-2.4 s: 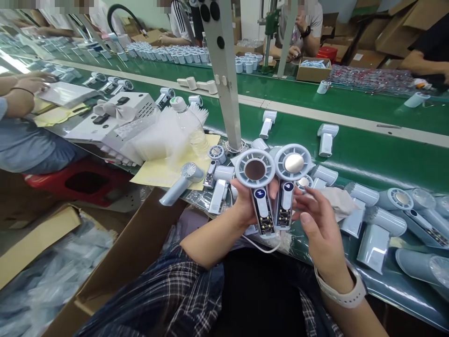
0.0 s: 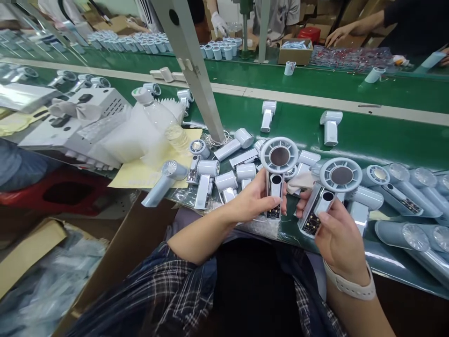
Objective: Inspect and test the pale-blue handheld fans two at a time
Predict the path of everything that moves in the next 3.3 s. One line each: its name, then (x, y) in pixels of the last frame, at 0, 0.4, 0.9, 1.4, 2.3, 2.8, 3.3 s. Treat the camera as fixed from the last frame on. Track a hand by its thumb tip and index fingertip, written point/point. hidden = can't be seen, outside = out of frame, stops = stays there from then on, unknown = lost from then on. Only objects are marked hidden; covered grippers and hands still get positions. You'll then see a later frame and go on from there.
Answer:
pale-blue handheld fan: (277, 172) (276, 175) (271, 173) (272, 173) (285, 186) (299, 173) (328, 164)
pale-blue handheld fan: (331, 189) (325, 194) (320, 193) (319, 195) (321, 198) (354, 188) (389, 179)
left hand: (287, 204)/(279, 184) (285, 206)/(277, 187) (280, 197)/(274, 181) (278, 193)/(277, 181) (281, 186)/(273, 182) (320, 188)/(314, 183) (332, 168)/(311, 162)
right hand: (316, 207)/(311, 194) (309, 208)/(306, 195) (308, 206)/(302, 196) (310, 206)/(299, 198) (331, 198)/(303, 189) (365, 185)/(332, 186) (421, 172)/(381, 160)

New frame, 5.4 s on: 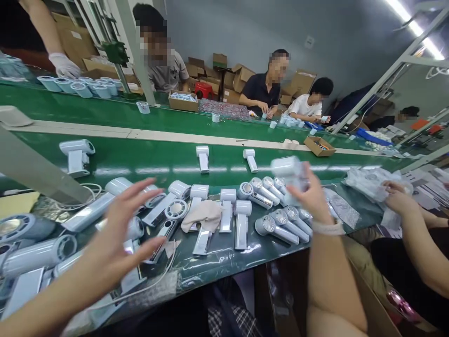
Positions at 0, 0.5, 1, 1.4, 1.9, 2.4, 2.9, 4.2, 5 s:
pale-blue handheld fan: (203, 158) (203, 158) (201, 158) (132, 206) (94, 232) (107, 228) (80, 240) (150, 228) (161, 227)
pale-blue handheld fan: (250, 159) (250, 159) (210, 154) (139, 187) (91, 217) (91, 220) (77, 228) (199, 223) (197, 223)
white charging cable: (156, 284) (156, 284) (156, 284) (156, 284) (155, 288) (108, 320) (108, 317) hidden hidden
right hand: (280, 186)/(301, 164) (286, 151)/(285, 147) (192, 159)/(197, 153) (124, 263)/(130, 218) (143, 271)/(144, 272) (107, 290)/(116, 311) (107, 284)/(117, 305) (171, 257)/(177, 239) (171, 254)/(179, 238)

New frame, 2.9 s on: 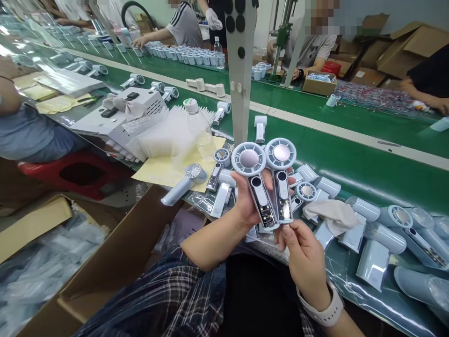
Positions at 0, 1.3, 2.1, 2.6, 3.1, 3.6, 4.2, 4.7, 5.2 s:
pale-blue handheld fan: (254, 176) (314, 200) (313, 201) (311, 199) (311, 201) (312, 218) (323, 232) (323, 230) (318, 227)
pale-blue handheld fan: (281, 171) (360, 222) (349, 219) (348, 222) (345, 222) (342, 223) (347, 234) (349, 235) (344, 221)
white charging cable: (276, 243) hidden hidden (292, 241) hidden hidden hidden hidden hidden
left hand: (235, 170)/(267, 190) (317, 229)/(310, 205) (315, 230)/(307, 211) (310, 221)/(300, 203) (312, 218)/(302, 201) (288, 195)/(304, 224) (294, 209)/(306, 243) (299, 211)/(307, 245) (299, 222)/(312, 245)
right hand: (285, 222)/(278, 238) (339, 239)/(331, 222) (332, 234)/(324, 220) (335, 231)/(325, 221) (331, 229)/(322, 219) (335, 232)/(321, 211) (326, 236)/(333, 223) (329, 240)/(339, 233) (325, 233)/(339, 231)

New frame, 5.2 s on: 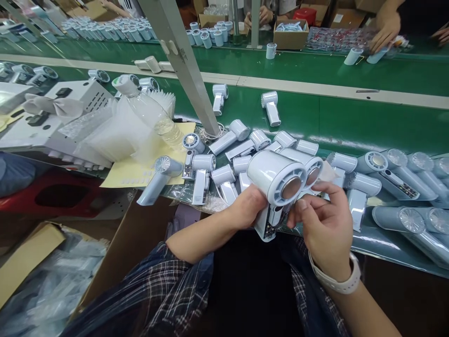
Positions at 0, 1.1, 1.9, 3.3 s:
pale-blue handheld fan: (275, 190) (258, 167) (280, 179) (289, 180)
pale-blue handheld fan: (307, 178) (288, 171) (317, 189) (344, 189)
left hand: (255, 190)/(285, 209) (240, 148)/(267, 179) (277, 179)/(288, 170) (283, 181)/(287, 169)
right hand: (295, 195)/(310, 189) (285, 239)/(293, 245) (322, 196)/(311, 190) (358, 196)/(335, 181)

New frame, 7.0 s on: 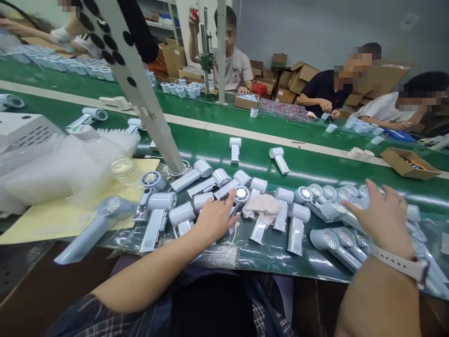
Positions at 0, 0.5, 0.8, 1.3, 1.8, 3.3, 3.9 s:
pale-blue handheld fan: (279, 159) (248, 146) (232, 139) (207, 181) (202, 186) (240, 187) (268, 209)
pale-blue handheld fan: (235, 149) (234, 146) (212, 147) (175, 206) (149, 213) hidden (216, 212)
white charging cable: (230, 242) (230, 242) (230, 242) (224, 252) (213, 257) hidden hidden
left hand: (236, 215)/(233, 190) (194, 218)/(201, 198) (187, 191)/(205, 182) (175, 202)/(209, 193) (141, 203)/(197, 205) unknown
right hand: (337, 192)/(355, 180) (230, 152)/(236, 147) (222, 163)/(226, 157) (237, 225)/(237, 224) (206, 245)/(210, 251) (230, 229)/(235, 206) (253, 231)/(252, 220)

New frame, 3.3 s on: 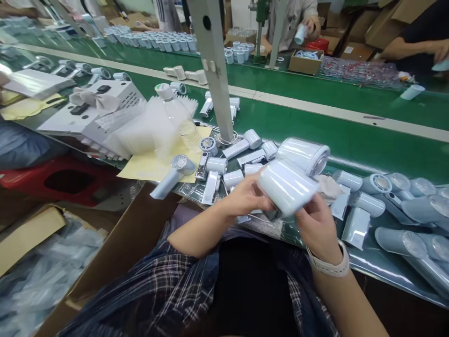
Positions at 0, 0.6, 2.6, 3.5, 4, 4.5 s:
pale-blue handheld fan: (303, 159) (339, 189) (316, 191) (296, 237) (297, 238) (298, 217)
pale-blue handheld fan: hidden (292, 177) (292, 184) (288, 220) (287, 222) (274, 203)
off-white wiping cloth: (328, 187) (328, 187) (328, 187) (321, 220) (316, 224) (333, 185)
right hand: (292, 200)/(293, 179) (318, 208)/(315, 197) (310, 202)/(298, 188) (300, 219)/(286, 187) (294, 212)/(281, 193) (340, 156)/(320, 163)

